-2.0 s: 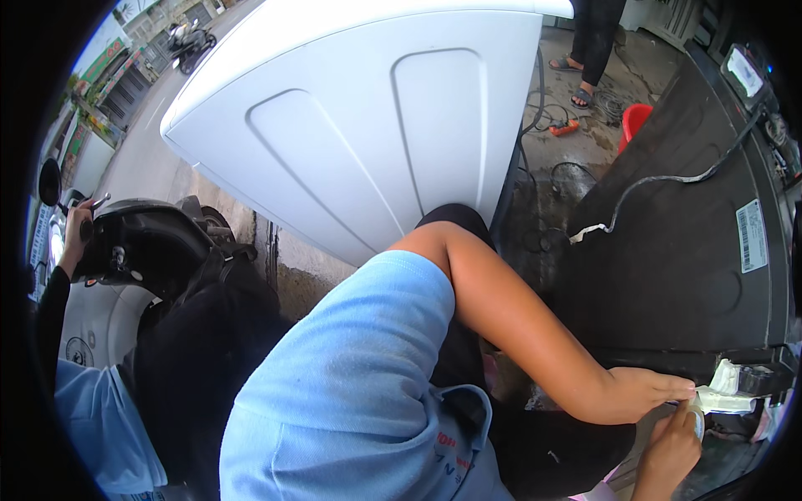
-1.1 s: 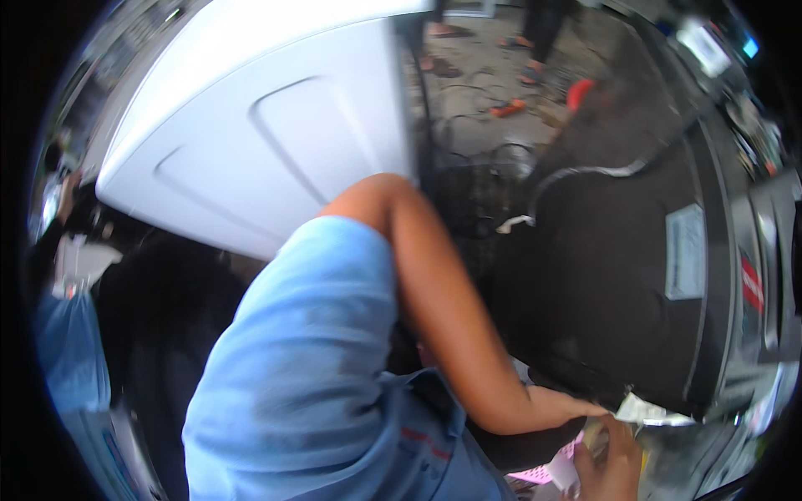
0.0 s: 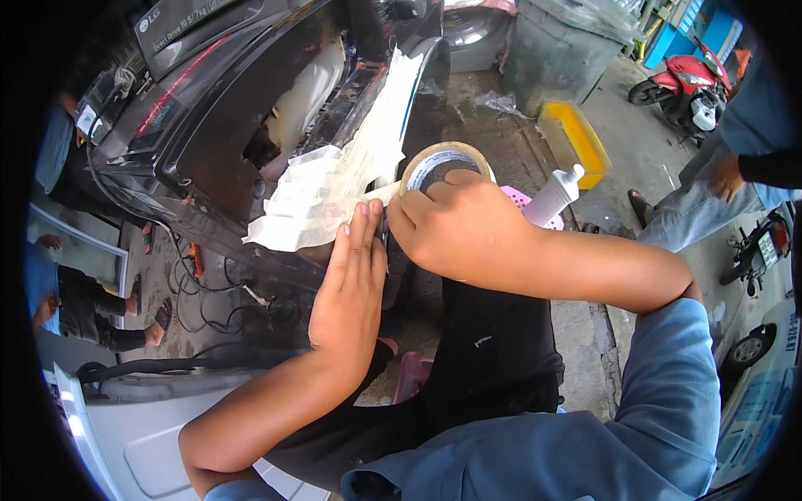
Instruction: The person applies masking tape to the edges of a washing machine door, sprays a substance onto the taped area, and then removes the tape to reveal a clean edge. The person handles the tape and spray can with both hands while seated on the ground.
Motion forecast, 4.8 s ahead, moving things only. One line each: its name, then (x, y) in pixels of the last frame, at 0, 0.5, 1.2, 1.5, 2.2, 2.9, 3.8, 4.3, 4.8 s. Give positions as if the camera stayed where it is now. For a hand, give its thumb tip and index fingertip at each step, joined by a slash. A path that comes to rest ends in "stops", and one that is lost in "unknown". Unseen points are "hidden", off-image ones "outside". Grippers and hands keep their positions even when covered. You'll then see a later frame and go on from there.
roll of masking tape: (446, 175) (431, 152) (415, 142) (428, 138) (439, 154) (476, 222) (454, 182) (476, 124) (456, 93)
left hand: (369, 276)/(368, 224) (368, 277)/(362, 224) (367, 250)/(369, 205) (360, 251)/(372, 200) (363, 239)/(370, 188) (385, 234)/(386, 177) (448, 184)/(424, 172) (428, 74)/(402, 65) outside
right hand: (426, 227)/(424, 214) (415, 214)/(406, 198) (401, 193)/(404, 174) (404, 193)/(402, 173) (401, 200)/(405, 185) (450, 249)/(447, 235) (469, 182)/(445, 119) (455, 129)/(452, 86) (444, 74)/(424, 42)

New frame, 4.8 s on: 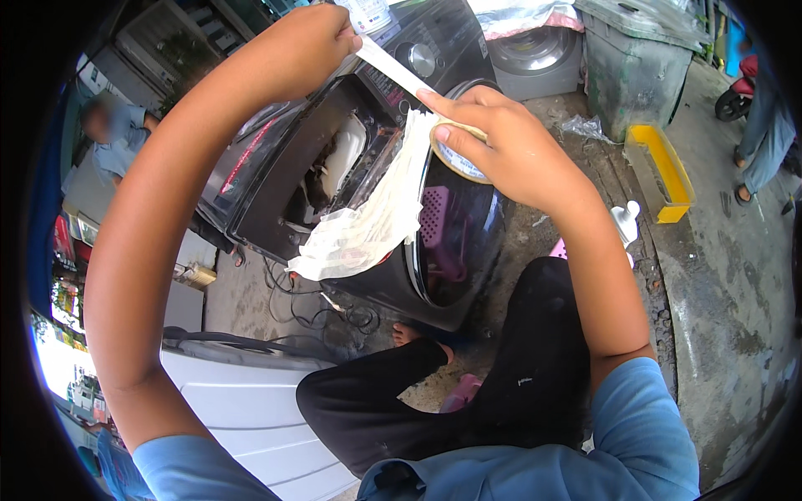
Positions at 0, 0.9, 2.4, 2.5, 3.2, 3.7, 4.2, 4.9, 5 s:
roll of masking tape: (461, 150) hidden (462, 160) (463, 156) (472, 144) (456, 158) (467, 261) (453, 254) (459, 258)
left hand: (354, 39)/(332, 42) (341, 56)/(332, 52) (400, 114)/(402, 27) (396, 105)/(395, 31) (411, 118)/(413, 20) (404, 96)/(404, 27) (418, 128)/(414, 47) (452, 262)/(442, 251) (459, 258)/(448, 259)
right hand: (445, 135)/(427, 106) (428, 140)/(416, 117) (430, 135)/(425, 125) (428, 133)/(426, 122) (428, 128)/(444, 126) (414, 115)/(421, 108) (457, 236)/(455, 230) (459, 249)/(446, 235) (465, 250)/(449, 236)

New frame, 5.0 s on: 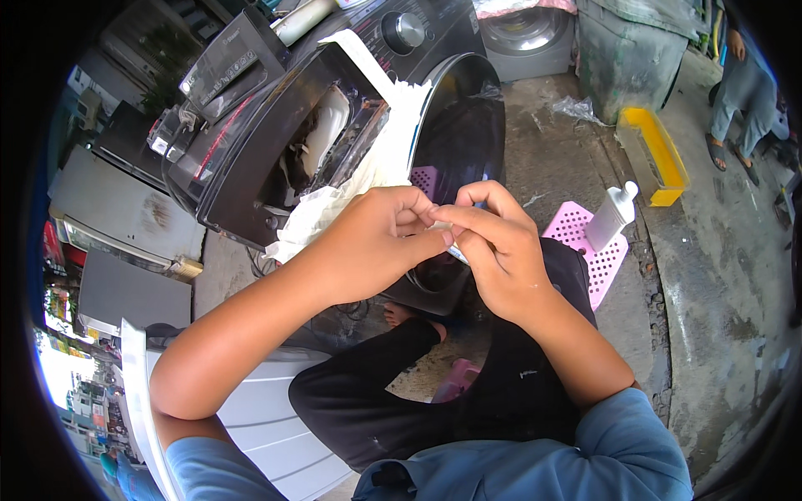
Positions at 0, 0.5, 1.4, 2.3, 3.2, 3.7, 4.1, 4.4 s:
roll of masking tape: (451, 238) (462, 213) (469, 126) (463, 119) (446, 107) (463, 111) (458, 108) (464, 105)
left hand: (452, 238)/(439, 239) (389, 159)/(373, 175) (319, 3)/(304, 13) (315, 14)/(304, 18) (364, 42)/(359, 18) (375, 56)/(367, 34) (395, 148)/(399, 85) (397, 150)/(413, 92)
right hand: (458, 230)/(440, 215) (447, 229)/(445, 184) (439, 115)/(433, 87) (422, 114)/(414, 87) (423, 102)/(424, 94) (424, 93)/(423, 90) (414, 90)/(422, 79) (425, 89)/(438, 85)

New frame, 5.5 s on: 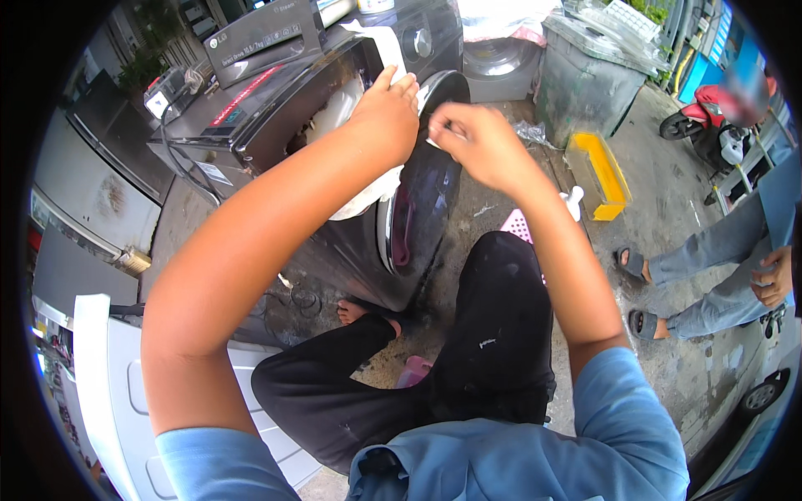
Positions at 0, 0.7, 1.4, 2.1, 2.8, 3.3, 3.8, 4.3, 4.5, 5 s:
roll of masking tape: (454, 133) (441, 251) (461, 166) (477, 115) (461, 111) (462, 116) (456, 114) (460, 104) (458, 106) (456, 93)
left hand: (399, 131)/(414, 95) (439, 243)/(417, 226) (419, 117)/(406, 125) outside/(350, 3) (329, 10)/(324, 5) (347, 14)/(349, 8) (395, 100)/(402, 53) (393, 122)/(414, 71) (398, 129)/(415, 79) (397, 120)/(414, 88)
right hand: (437, 136)/(439, 133) (440, 230)/(423, 228) (454, 193)/(460, 134) (471, 103)/(463, 86) (449, 94)/(439, 82) (446, 94)/(433, 83) (435, 92)/(420, 83) (434, 91)/(424, 86) (438, 99)/(429, 86) (434, 81)/(434, 77)

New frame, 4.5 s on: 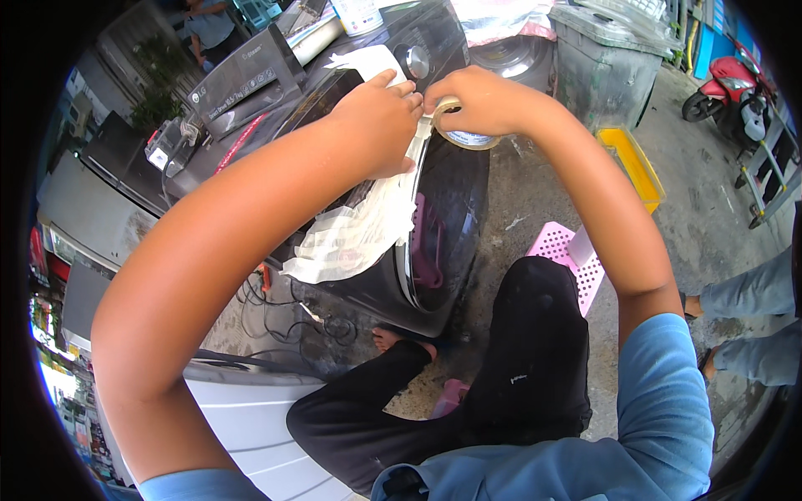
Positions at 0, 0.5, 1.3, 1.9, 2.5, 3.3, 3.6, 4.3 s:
roll of masking tape: (467, 127) (461, 116) (484, 141) (455, 115) (480, 227) (541, 291) (558, 295) (544, 247)
left hand: (405, 161)/(416, 101) (403, 150)/(417, 111) (413, 132)/(424, 102) (414, 144)/(436, 105) (416, 121)/(426, 92) (383, 115)/(396, 89) (387, 110)/(422, 90) (457, 398)/(453, 385)
right hand: (444, 121)/(433, 107) (436, 103)/(436, 97) (446, 128)/(454, 131) (453, 133)/(458, 133) (470, 222)/(471, 221) (534, 281)/(542, 263) (551, 291)/(558, 284) (538, 245)/(544, 242)

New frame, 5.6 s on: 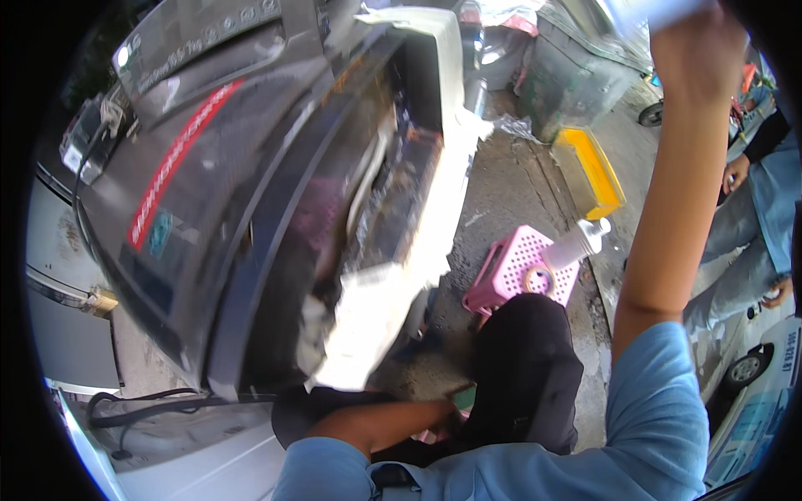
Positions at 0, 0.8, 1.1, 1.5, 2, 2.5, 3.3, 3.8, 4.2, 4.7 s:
roll of masking tape: (539, 281) (539, 281) (539, 281) (539, 281) (539, 281) (539, 281) (539, 281) (551, 300) (572, 315) (554, 337)
aerosol spray can: (658, 13) (521, 379) (543, 358) (588, 332) (601, 349) (590, 356) (478, 377) (524, 277) (543, 288) (567, 306)
left hand: (446, 439)/(447, 436) (460, 389)/(466, 363) (469, 361)/(487, 314) (383, 326)/(407, 244) (390, 295)/(399, 190) (411, 318)/(403, 243) (482, 402)/(471, 361) (531, 292)/(511, 261) (524, 278)/(518, 257) (554, 366)/(556, 349)

